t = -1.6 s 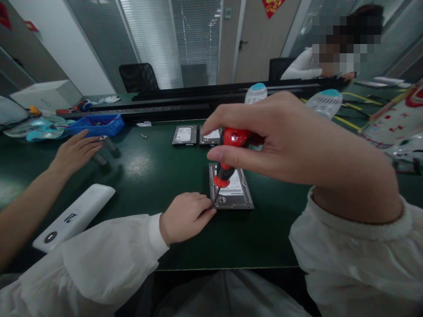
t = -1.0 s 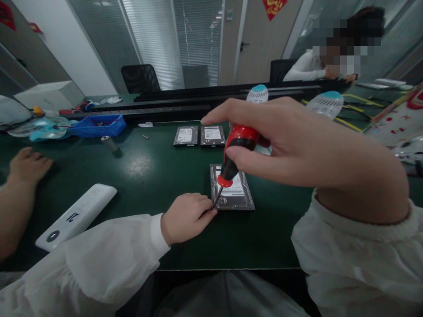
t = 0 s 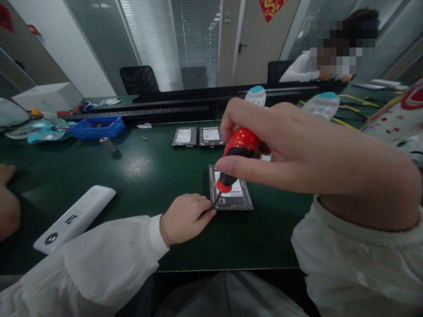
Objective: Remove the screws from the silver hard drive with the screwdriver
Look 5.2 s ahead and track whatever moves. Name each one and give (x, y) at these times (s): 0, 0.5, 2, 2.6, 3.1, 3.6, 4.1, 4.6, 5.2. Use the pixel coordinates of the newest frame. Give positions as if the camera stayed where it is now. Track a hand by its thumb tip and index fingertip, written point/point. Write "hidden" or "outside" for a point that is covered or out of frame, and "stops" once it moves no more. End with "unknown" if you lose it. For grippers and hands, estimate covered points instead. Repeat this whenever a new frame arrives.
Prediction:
red and black screwdriver: (231, 167) (232, 167) (231, 164) (232, 162) (232, 164) (226, 165) (229, 159) (229, 158) (228, 156)
right hand: (220, 162)/(228, 144) (217, 166)/(228, 142) (231, 149)/(214, 136) (224, 155)/(220, 134) (234, 160)/(223, 131) (226, 155)/(218, 149) (221, 152)/(217, 145) (229, 144)/(212, 136) (223, 157)/(204, 125)

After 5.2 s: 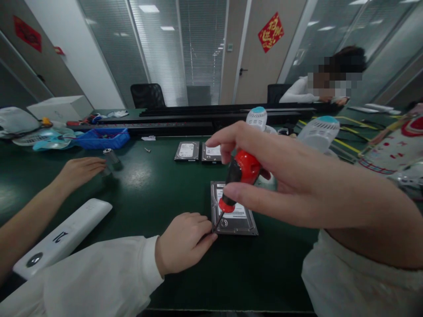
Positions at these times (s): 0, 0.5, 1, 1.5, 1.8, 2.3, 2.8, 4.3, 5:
red and black screwdriver: (234, 185) (228, 184) (230, 187) (232, 186) (231, 186) (226, 188) stops
right hand: (229, 186)/(209, 151) (226, 185)/(218, 154) (226, 178)/(214, 170) (231, 169)/(206, 164) (223, 173)/(205, 151) (217, 185)/(217, 163) (223, 179)/(217, 172) (220, 171)/(201, 150) (218, 182)/(210, 161)

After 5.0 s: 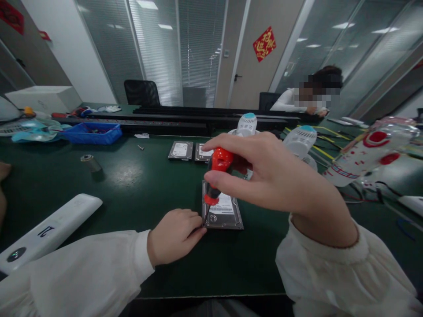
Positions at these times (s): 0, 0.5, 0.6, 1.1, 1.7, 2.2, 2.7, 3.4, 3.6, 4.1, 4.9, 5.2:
right hand: (210, 176)/(203, 158) (212, 172)/(205, 159) (216, 172)/(201, 159) (214, 170)/(201, 156) (220, 170)/(199, 154) (214, 177)/(200, 154) (210, 172)/(210, 158) (214, 171)/(206, 153) (217, 172)/(207, 157) (219, 172)/(196, 132) (222, 175)/(215, 160) (218, 174)/(215, 166)

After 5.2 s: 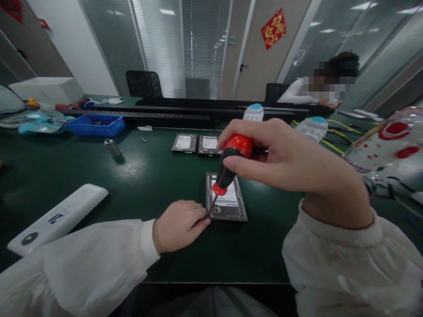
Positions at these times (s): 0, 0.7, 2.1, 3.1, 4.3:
right hand: (225, 163)/(222, 156) (225, 156)/(217, 148) (224, 161)/(220, 150) (226, 160)/(223, 144) (218, 170)/(218, 156)

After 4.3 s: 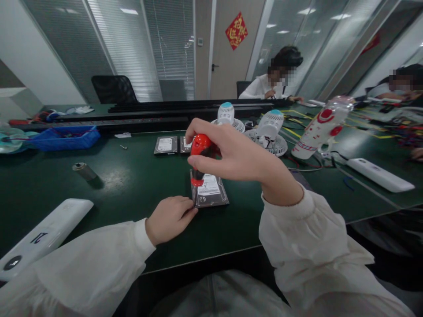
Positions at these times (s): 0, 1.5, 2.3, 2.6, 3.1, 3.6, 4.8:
red and black screwdriver: (198, 166) (197, 161) (197, 162) (197, 164) (197, 165) (201, 164) (249, 199)
right hand: (191, 159)/(190, 150) (186, 147)/(184, 142) (183, 154)/(194, 144) (192, 155)/(180, 143) (188, 153)/(182, 144) (187, 154)/(191, 146) (246, 201)/(257, 198)

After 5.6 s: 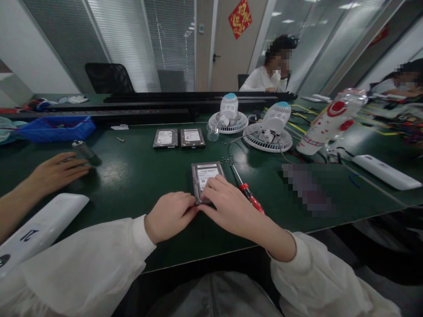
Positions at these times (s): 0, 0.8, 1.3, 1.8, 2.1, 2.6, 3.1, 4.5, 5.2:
right hand: (200, 205)/(204, 203) (199, 200)/(199, 205) (193, 202)/(199, 201) (195, 202)/(199, 201) (196, 203)/(199, 203) (201, 201)/(199, 206) (202, 200)/(199, 205) (195, 203)/(199, 204) (224, 163)/(225, 166)

